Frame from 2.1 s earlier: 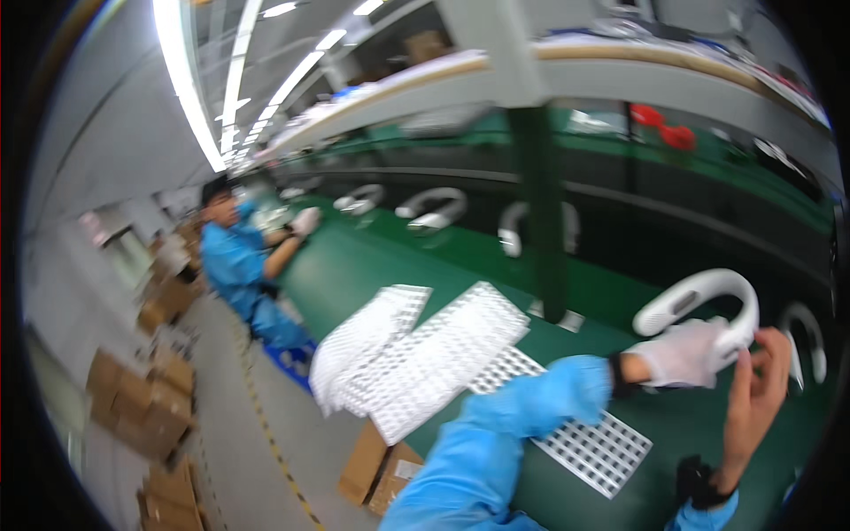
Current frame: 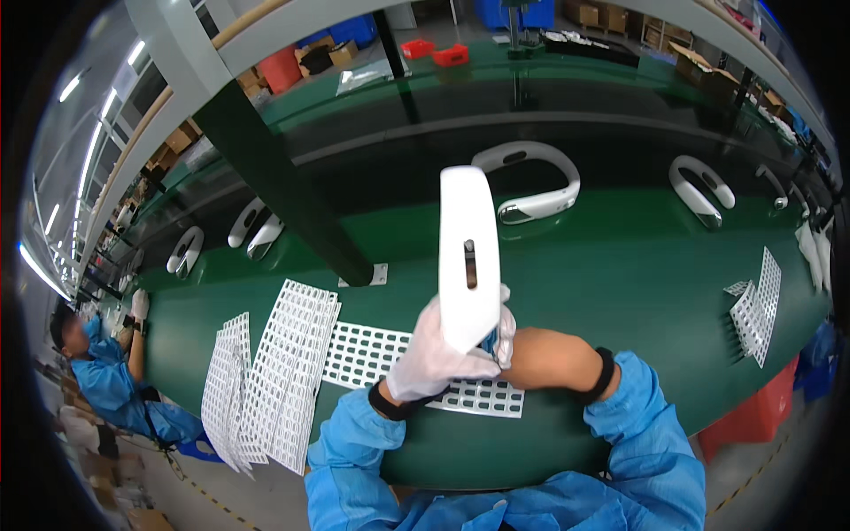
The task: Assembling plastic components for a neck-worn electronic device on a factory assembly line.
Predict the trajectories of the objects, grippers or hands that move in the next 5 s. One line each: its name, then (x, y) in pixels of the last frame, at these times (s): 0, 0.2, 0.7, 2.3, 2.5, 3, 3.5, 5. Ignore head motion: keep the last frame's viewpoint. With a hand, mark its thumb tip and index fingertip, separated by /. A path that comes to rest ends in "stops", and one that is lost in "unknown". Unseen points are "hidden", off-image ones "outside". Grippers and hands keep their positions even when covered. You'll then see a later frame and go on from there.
white U-shaped neck device: (469, 259) (476, 269) (512, 283) (516, 286) (509, 286) (516, 280) (516, 279) (517, 271)
small white sticker: hidden (511, 377) (535, 314) (539, 323) (527, 317) (527, 321) hidden (521, 306)
left hand: (504, 373)/(504, 295) (509, 381)/(510, 307) (525, 395)/(530, 344) (507, 397)/(524, 350) (507, 390)/(517, 342) (510, 383)/(525, 349) (510, 388)/(523, 355) (501, 389)/(514, 365)
right hand: (496, 372)/(492, 367) (543, 402)/(530, 392) (553, 307)/(560, 298) (548, 328)/(556, 312) (536, 321)/(543, 305) (533, 328)/(547, 309) (532, 326)/(546, 311) (527, 296)/(525, 265)

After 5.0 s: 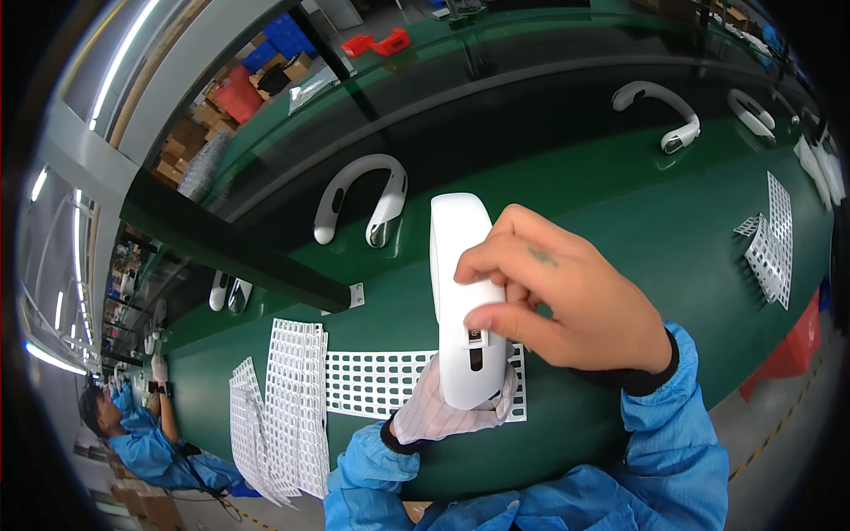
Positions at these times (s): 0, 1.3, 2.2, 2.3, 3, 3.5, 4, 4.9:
white U-shaped neck device: (465, 295) (681, 104) stops
white U-shaped neck device: (364, 198) (396, 172) (407, 314) (409, 314) (425, 302) (425, 297) (454, 235) (562, 132)
white U-shaped neck device: (230, 291) (230, 291) (230, 291) (230, 291) (230, 291) (230, 291) (230, 291) (346, 207)
left hand: (499, 399)/(507, 373) (451, 177)/(435, 164) (509, 381)/(470, 316) (510, 384)/(468, 315) (505, 385)/(473, 319) (502, 375)/(471, 319) (501, 317)/(488, 257) (380, 218)/(371, 206)
right hand: (482, 321)/(472, 287) (499, 368)/(487, 355) (464, 347)/(465, 339) (463, 348)/(463, 340) (459, 349)/(456, 338) (452, 332)/(455, 316) (516, 238)/(514, 221) (514, 355)/(510, 344)

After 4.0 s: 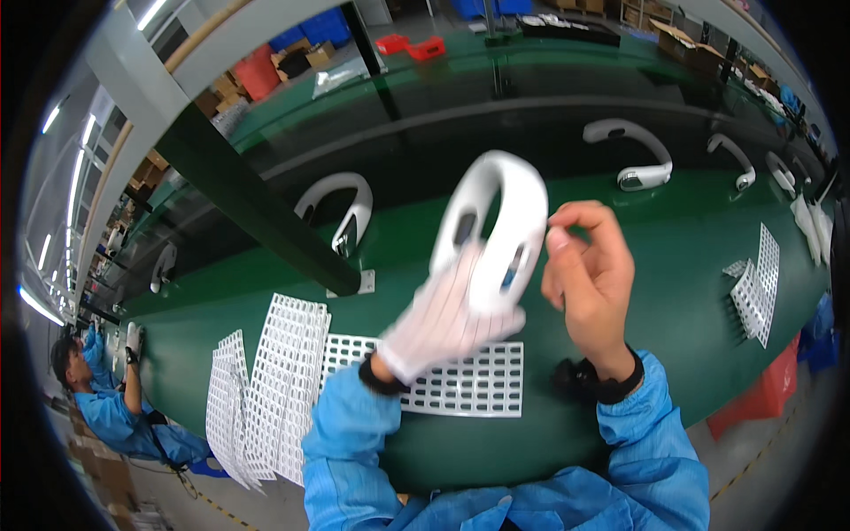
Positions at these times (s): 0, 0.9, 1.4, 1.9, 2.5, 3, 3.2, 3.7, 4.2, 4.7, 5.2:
white U-shaped neck device: (494, 228) (591, 156) stops
white U-shaped neck device: (337, 210) (356, 196) (369, 140) (478, 183) (445, 260) (458, 306) (480, 308) stops
small white sticker: hidden (515, 349) (521, 296) (525, 244) (512, 255) (510, 326) (476, 326) (475, 336) (470, 343) (466, 336) (494, 329)
left hand: (513, 314)/(511, 257) (387, 212)/(380, 199) (412, 174)/(406, 168) (495, 130)/(476, 115) (598, 180)/(629, 184) (456, 254)/(464, 250) (470, 250)/(464, 245) (473, 259)/(462, 250) (464, 259)/(461, 254) (456, 259)/(456, 252) (463, 255)/(465, 249)
right hand: (549, 239)/(548, 224) (509, 358)/(508, 346) (500, 306)/(496, 301) (526, 243)/(522, 242) (509, 250)/(507, 246) (510, 323)/(507, 309) (483, 326)/(479, 316) (482, 340)/(477, 334) (482, 349)/(477, 344) (479, 341)/(475, 335) (484, 307)/(465, 273)

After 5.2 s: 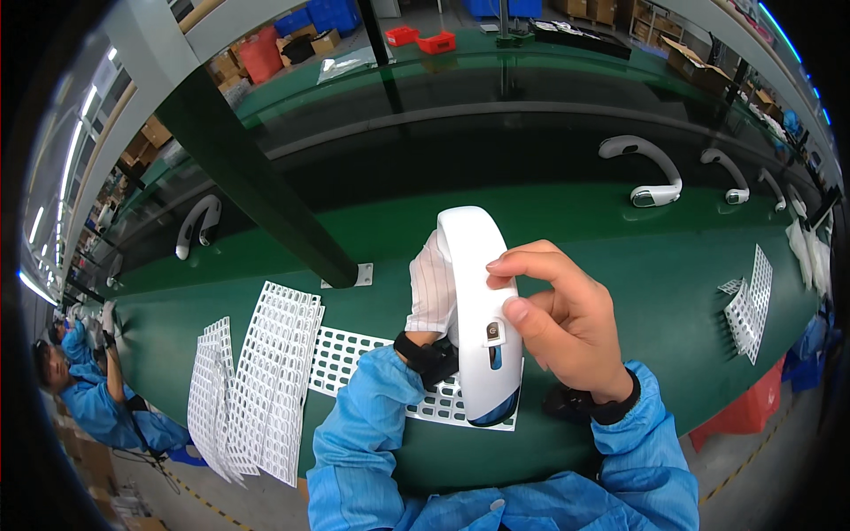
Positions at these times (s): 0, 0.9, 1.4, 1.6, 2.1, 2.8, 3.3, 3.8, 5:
white U-shaped neck device: (482, 313) (481, 317) (481, 318) (483, 319) (486, 319) (487, 316) (484, 316) (484, 316) (566, 149)
small white sticker: (494, 332) (495, 351) (495, 362) (501, 371) (497, 373) (493, 366) (490, 360) (492, 353) hidden
left hand: (469, 255)/(470, 249) (468, 254)/(469, 250) (478, 264)/(462, 254) (475, 270)/(461, 261) (478, 255)/(466, 241) (468, 249)/(466, 240) (461, 245)/(466, 239) (458, 245)/(457, 237) (423, 172)/(429, 173)
right hand: (506, 308)/(490, 273) (508, 354)/(490, 334) (508, 365)/(505, 352) (508, 367)/(510, 357) (505, 368)/(505, 357) (506, 368)/(505, 356) (499, 357)/(500, 349) (513, 327)/(495, 307) (484, 348)/(483, 339)

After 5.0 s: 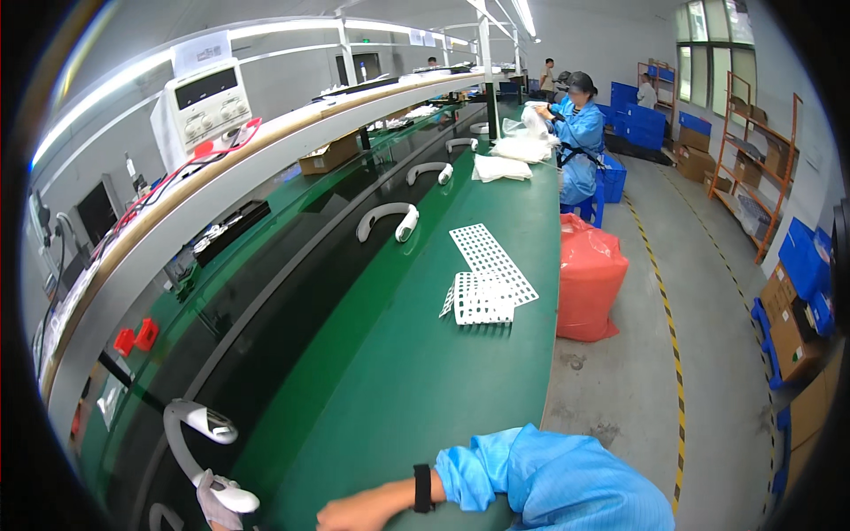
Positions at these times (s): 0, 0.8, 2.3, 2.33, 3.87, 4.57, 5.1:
white U-shaped neck device: (199, 454) (230, 424) stops
white U-shaped neck device: hidden hidden (134, 518) (133, 520) (269, 511) (281, 503) (285, 502)
small white sticker: hidden hidden (334, 516) (334, 513) (296, 525) (292, 526) (289, 526)
left hand: (209, 471)/(213, 467) (201, 478)/(195, 480) (246, 503)/(204, 474) (254, 503)/(210, 473) outside/(355, 511) outside/(360, 514) outside/(366, 518)
right hand: outside outside (333, 516)/(330, 517) (332, 513)/(328, 513) (297, 523)/(295, 521) stops

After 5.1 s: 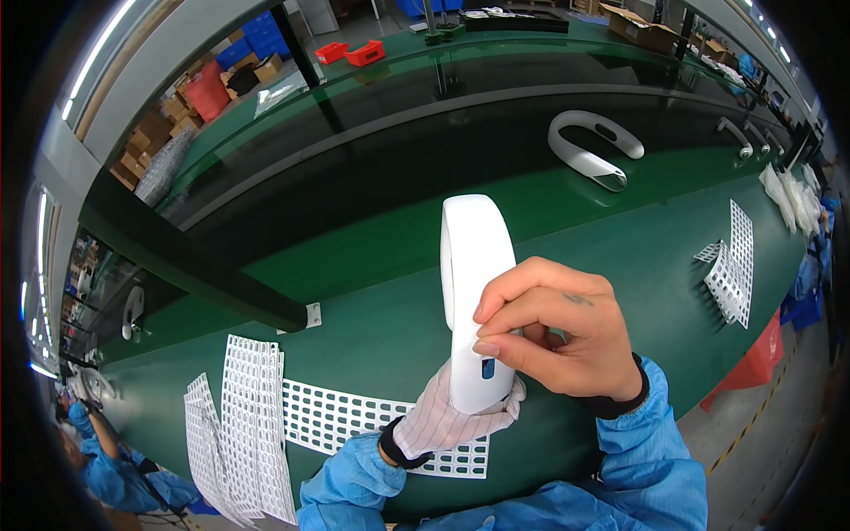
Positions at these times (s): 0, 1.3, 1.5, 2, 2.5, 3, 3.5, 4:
white U-shaped neck device: (478, 299) hidden (743, 216) (511, 170) (494, 166) stops
left hand: (517, 408)/(513, 370) (432, 313)/(441, 278) (403, 244)/(400, 220) (377, 233)/(358, 218) (396, 233)/(376, 205) (405, 237)/(391, 201) (408, 236)/(402, 202) (405, 230)/(396, 200)
right hand: (486, 345)/(487, 338) (520, 176)/(521, 163) (468, 238)/(469, 239) (401, 363)/(397, 343) (409, 394)/(407, 382) (412, 376)/(407, 360) (410, 385)/(403, 368) (400, 411)/(389, 395)

